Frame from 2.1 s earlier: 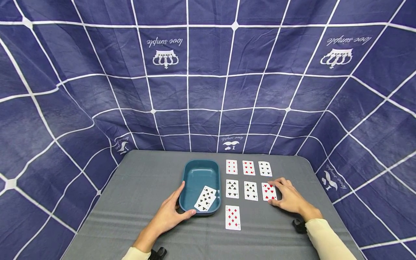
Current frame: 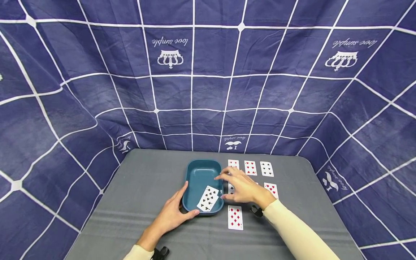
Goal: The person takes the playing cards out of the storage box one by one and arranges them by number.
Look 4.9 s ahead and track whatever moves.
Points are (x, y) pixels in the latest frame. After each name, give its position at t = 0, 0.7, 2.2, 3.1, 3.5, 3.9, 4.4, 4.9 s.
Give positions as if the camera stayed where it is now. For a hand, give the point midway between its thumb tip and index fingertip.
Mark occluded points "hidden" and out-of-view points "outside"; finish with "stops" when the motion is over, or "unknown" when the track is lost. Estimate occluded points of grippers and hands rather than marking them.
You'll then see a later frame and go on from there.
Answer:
eight of spades card: (208, 198) (206, 199) (198, 188) (197, 189) (201, 185) (211, 187) (233, 190) (249, 203)
right hand: (215, 191) (201, 203) (195, 188) (193, 191) (196, 188) (205, 188) (227, 193) (245, 207)

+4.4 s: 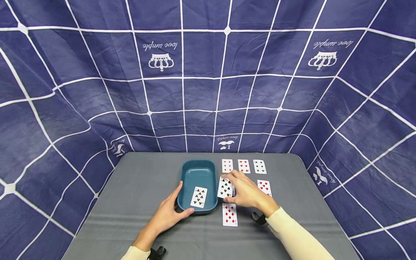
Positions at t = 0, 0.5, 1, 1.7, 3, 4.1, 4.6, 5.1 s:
eight of spades card: (226, 187) (241, 199) (248, 209) (249, 212) (249, 216) stops
right hand: (221, 190) (238, 203) (246, 219) (246, 221) (196, 193) (193, 200) (192, 199) (193, 196)

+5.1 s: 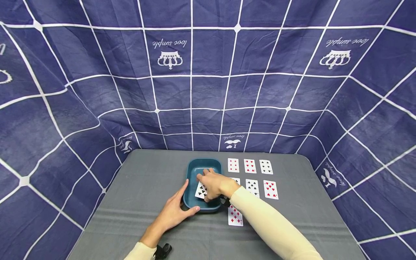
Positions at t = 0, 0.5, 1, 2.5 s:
eight of clubs card: (203, 190) (219, 188) (245, 196) (274, 214)
right hand: (199, 194) (215, 191) (243, 197) (275, 221)

